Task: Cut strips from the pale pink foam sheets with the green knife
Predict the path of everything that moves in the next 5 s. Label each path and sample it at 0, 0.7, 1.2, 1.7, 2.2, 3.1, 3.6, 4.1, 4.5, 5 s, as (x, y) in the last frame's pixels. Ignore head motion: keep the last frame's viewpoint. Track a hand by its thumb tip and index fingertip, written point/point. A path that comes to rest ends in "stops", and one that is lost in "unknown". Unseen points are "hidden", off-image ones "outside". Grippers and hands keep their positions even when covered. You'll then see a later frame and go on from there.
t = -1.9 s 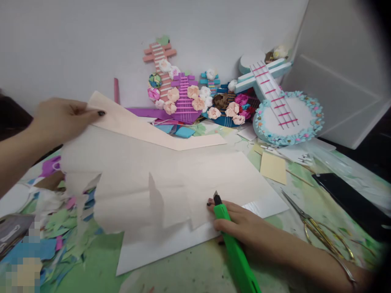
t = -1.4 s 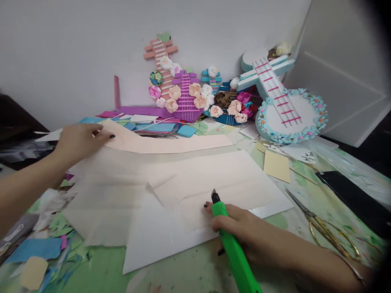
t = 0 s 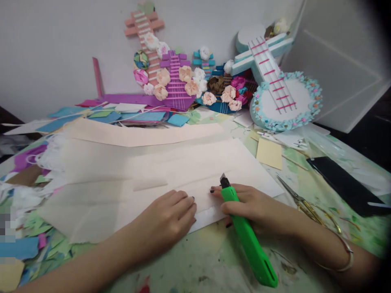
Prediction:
green utility knife: (247, 234) (250, 230) (250, 229) (254, 236) (251, 230) (251, 224) (246, 222) (246, 221) (238, 211) (239, 209)
left hand: (194, 217)/(199, 212) (192, 211)/(200, 211) (191, 210)/(197, 210) (201, 238)/(205, 210) (195, 246)/(206, 210) (193, 244)/(205, 210) (193, 242)/(204, 200) (190, 239)/(202, 196) (190, 237)/(200, 189) (186, 242)/(198, 191)
right hand: (226, 222)/(224, 219) (230, 220)/(227, 221) (231, 223)/(226, 221) (234, 231)/(229, 228) (233, 225)/(228, 226) (234, 223)/(226, 221) (229, 223)/(218, 208) (229, 220)/(218, 206) (225, 212)/(217, 198) (228, 210)/(214, 195)

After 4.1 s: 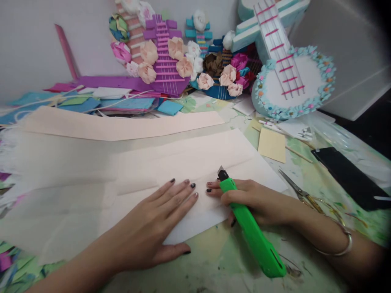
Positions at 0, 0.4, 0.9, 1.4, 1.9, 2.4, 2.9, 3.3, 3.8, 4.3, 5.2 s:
green utility knife: (249, 225) (239, 213) (241, 211) (233, 203) (235, 201) (235, 200) (235, 202) (235, 208) (236, 215) (240, 198) (285, 136)
large pale pink sheet: (129, 173) (129, 172) (130, 171) (130, 170) (131, 170) (129, 171) (129, 171) (144, 166) (145, 166) (144, 165) (139, 161)
left hand: (186, 245)/(198, 198) (186, 242)/(196, 189) (181, 249)/(193, 191) (183, 247)/(188, 182) (184, 244)/(183, 184) (182, 242)/(186, 189) (163, 192)/(178, 187) (167, 143)/(165, 137) (163, 143)/(164, 137) (158, 139)/(162, 128) (193, 121)/(190, 123)
right hand: (230, 223)/(217, 208) (224, 214)/(215, 198) (227, 211)/(213, 196) (219, 202)/(215, 187) (223, 201)/(218, 187) (224, 200)/(218, 186) (224, 200)/(217, 188) (225, 202)/(218, 193) (226, 207)/(216, 199) (229, 195)/(222, 182) (279, 132)/(284, 124)

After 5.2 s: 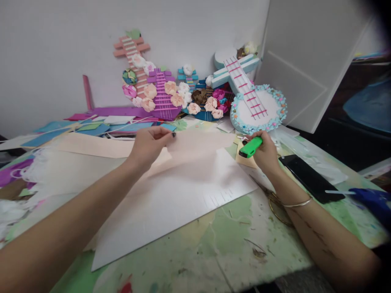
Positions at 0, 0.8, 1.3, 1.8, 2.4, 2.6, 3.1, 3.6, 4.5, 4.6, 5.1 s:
green utility knife: (251, 146) (245, 154) (249, 152) (254, 147) (221, 180) (222, 190) (219, 202) (219, 204) (219, 203) (219, 204) (217, 196)
large pale pink sheet: (137, 171) (130, 177) (129, 176) (126, 179) (122, 184) stops
small yellow rectangular card: (246, 157) (244, 151) (243, 148) (242, 139) (206, 177) (203, 182) (199, 189) (200, 191) stops
left hand: (177, 138)/(175, 139) (197, 192)/(202, 191) (200, 219)/(206, 188) (215, 234)/(217, 191) (198, 206)/(200, 193) (184, 199)/(190, 189) (182, 194)/(185, 183) (182, 194)/(184, 181) (183, 202)/(194, 197) stops
right hand: (246, 144)/(249, 138) (244, 158)/(248, 148) (249, 155)/(252, 145) (249, 144)/(257, 133) (215, 173)/(218, 165) (211, 182)/(213, 172) (207, 192)/(211, 190) (208, 196)/(205, 191) (211, 199)/(206, 194) (211, 200)/(206, 195) (208, 191)/(209, 183)

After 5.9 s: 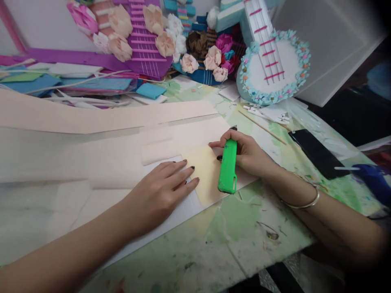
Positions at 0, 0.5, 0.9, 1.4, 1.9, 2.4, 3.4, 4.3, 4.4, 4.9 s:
green utility knife: (229, 164) (228, 162) (227, 162) (227, 162) (227, 163) (227, 163) (228, 162) (264, 145) (261, 143) (255, 144)
small yellow rectangular card: (205, 176) (205, 175) (205, 176) (219, 178) stops
left hand: (185, 189)/(199, 183) (185, 189)/(200, 183) (186, 192)/(201, 185) (186, 195)/(203, 189) (185, 198)/(202, 192) (185, 199)/(210, 191) (187, 192)/(202, 190) (214, 184)/(211, 158) stops
right hand: (217, 158)/(223, 147) (217, 156)/(222, 146) (217, 156)/(221, 146) (217, 156)/(222, 146) (217, 157)/(222, 146) (216, 156)/(222, 147) (218, 154)/(223, 144) (222, 142)/(224, 136) (221, 143)/(223, 138) (218, 146)/(219, 140)

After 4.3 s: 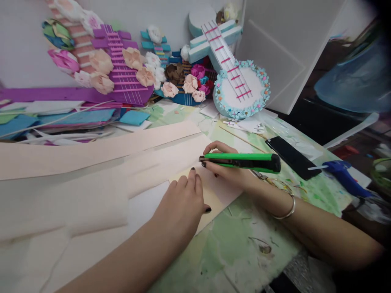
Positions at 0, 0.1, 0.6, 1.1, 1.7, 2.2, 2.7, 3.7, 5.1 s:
right hand: (204, 162)/(206, 156) (204, 163)/(206, 158) (202, 165)/(203, 159) (200, 164)/(202, 159) (200, 164)/(203, 161) (200, 165)/(203, 161) (202, 165)/(205, 161) (201, 166)/(205, 163) (203, 168)/(207, 165)

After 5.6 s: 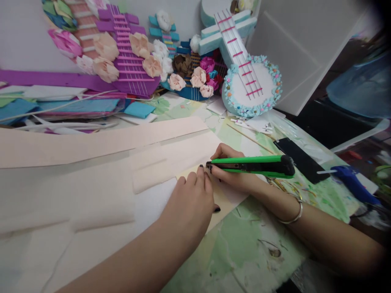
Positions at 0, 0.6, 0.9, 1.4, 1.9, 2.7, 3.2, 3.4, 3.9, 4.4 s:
green utility knife: (251, 165) (252, 166) (253, 166) (253, 167) (255, 165) (256, 168) stops

